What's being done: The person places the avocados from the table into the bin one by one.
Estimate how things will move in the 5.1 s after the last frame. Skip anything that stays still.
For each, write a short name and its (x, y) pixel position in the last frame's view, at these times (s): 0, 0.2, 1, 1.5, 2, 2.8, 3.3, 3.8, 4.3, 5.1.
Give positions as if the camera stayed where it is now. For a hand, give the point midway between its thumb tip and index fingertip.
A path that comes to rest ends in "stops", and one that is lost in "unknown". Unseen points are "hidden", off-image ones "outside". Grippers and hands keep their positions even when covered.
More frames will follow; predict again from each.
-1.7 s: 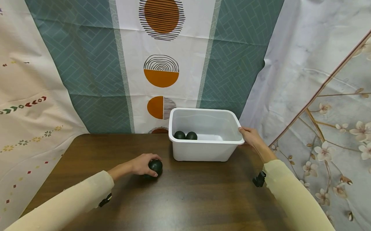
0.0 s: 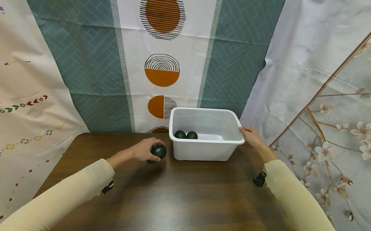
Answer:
dark green avocado: (157, 153) (157, 149) (161, 137) (161, 131) (159, 125) (160, 118) (167, 117) (176, 119) (184, 121) (191, 120)
left hand: (161, 153) (161, 149) (165, 137) (163, 130) (161, 125) (163, 119) (169, 117) (178, 120) (186, 123) (194, 119)

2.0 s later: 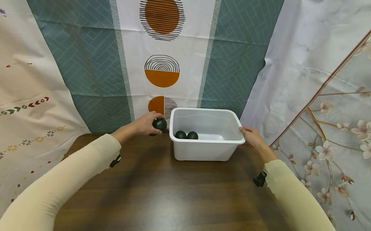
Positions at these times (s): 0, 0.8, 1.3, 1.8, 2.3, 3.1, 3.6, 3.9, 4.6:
dark green avocado: (159, 125) (160, 119) (167, 118) (176, 120) (184, 122) (191, 120) (191, 114) (189, 111) (203, 136)
left hand: (161, 125) (163, 119) (169, 118) (178, 121) (186, 123) (194, 119) (192, 109) (189, 105) (188, 101)

